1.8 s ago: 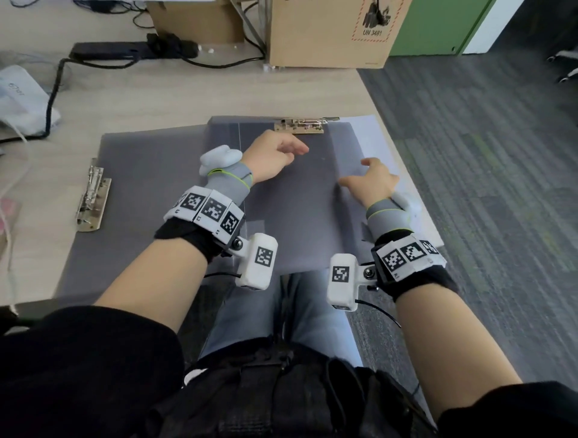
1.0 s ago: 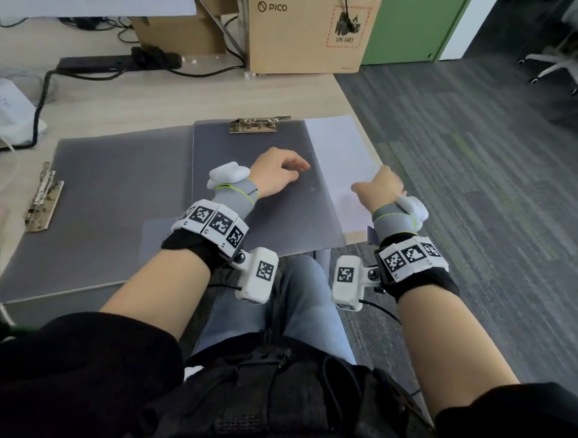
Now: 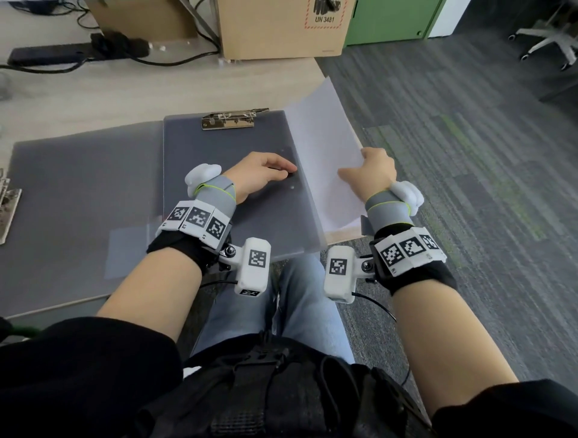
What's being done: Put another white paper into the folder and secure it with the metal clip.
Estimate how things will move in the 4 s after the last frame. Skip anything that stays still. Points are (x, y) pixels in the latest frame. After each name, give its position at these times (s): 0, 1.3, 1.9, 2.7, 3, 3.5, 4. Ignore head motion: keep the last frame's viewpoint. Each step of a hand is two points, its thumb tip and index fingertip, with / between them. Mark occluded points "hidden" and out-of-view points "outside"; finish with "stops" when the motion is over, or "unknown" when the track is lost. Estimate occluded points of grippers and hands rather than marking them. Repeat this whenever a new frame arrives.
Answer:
white paper sheet: (325, 154) (289, 63) (241, 179) (236, 191) (236, 190) (239, 190) (240, 194)
left hand: (284, 176)/(294, 170) (225, 118)/(220, 113) (172, 184)/(172, 184) (170, 188)/(173, 187) (170, 184)/(174, 186) (198, 145)/(199, 139) (213, 147)/(221, 139)
right hand: (345, 171)/(351, 166) (312, 155)/(316, 145) (296, 168)/(291, 158) (294, 175)/(289, 168) (295, 165)/(299, 148) (278, 143)/(277, 145) (249, 99)/(245, 95)

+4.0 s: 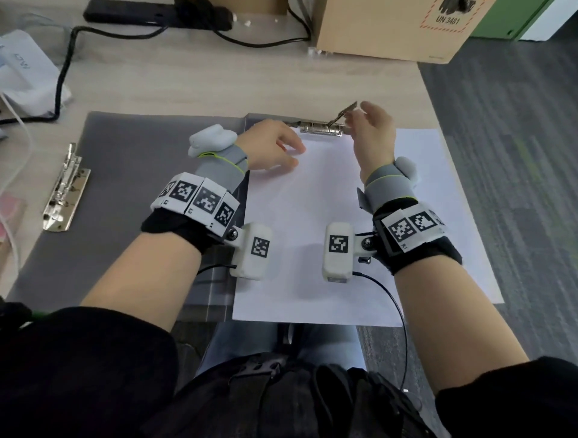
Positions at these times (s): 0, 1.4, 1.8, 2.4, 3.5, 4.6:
white paper sheet: (314, 219) (315, 223) (371, 220) stops
white paper sheet: (433, 208) (433, 208) (433, 208) (424, 215) (521, 104) (283, 154)
left hand: (295, 162)/(304, 151) (287, 161)/(301, 152) (341, 203)/(348, 192) (371, 244)/(383, 229) (393, 154)/(391, 142) (178, 141)/(178, 138)
right hand: (350, 115)/(344, 107) (321, 126)/(326, 117) (401, 187)/(414, 175) (439, 242)/(460, 231) (562, 207)/outside (319, 172)/(324, 166)

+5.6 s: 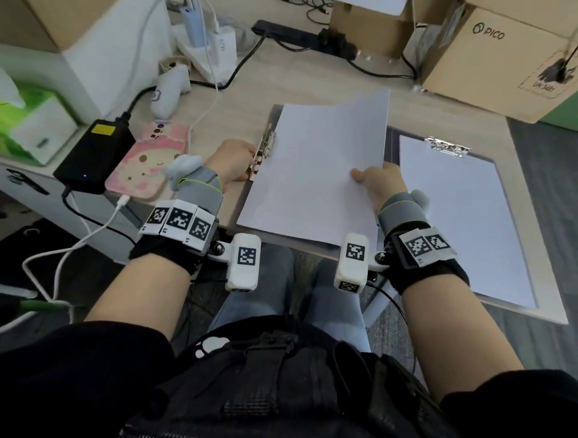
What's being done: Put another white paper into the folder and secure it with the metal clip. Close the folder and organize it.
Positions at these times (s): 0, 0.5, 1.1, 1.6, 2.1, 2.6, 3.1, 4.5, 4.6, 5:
gray folder with metal clips: (388, 185) (388, 185) (388, 185) (388, 185) (388, 185) (388, 185) (388, 191) (469, 165) (478, 173) (438, 206)
left hand: (246, 167)/(262, 159) (250, 157)/(269, 146) (262, 143)/(277, 141) (259, 135)/(260, 151) (265, 147)/(264, 150) (255, 156)/(263, 164) (247, 172)/(252, 168) (508, 180)/(524, 137) (502, 197)/(510, 162) (432, 202)/(409, 174)
right hand: (354, 171)/(363, 167) (355, 168)/(365, 167) (356, 170)/(361, 168) (354, 174)/(359, 174) (354, 175)/(355, 174) (355, 174)/(360, 173) (345, 171)/(374, 169) outside outside (541, 278)/(531, 263)

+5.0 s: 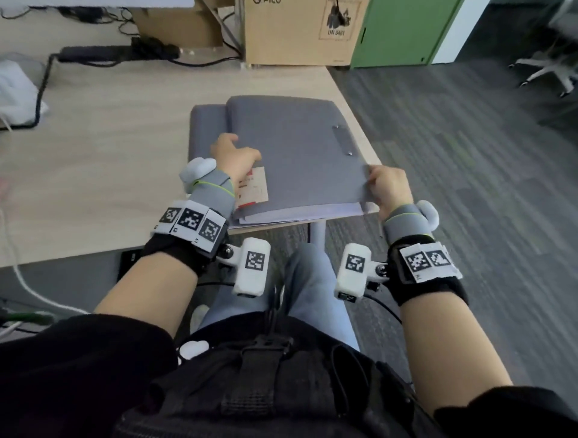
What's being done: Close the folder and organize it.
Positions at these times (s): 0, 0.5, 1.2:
gray folder with metal clips: (296, 158) (263, 148) (255, 156)
left hand: (261, 154)/(241, 139) (220, 152)/(215, 150) (203, 168)/(197, 173)
right hand: (365, 179)/(355, 171) (319, 177)/(323, 181) (293, 173)/(306, 170)

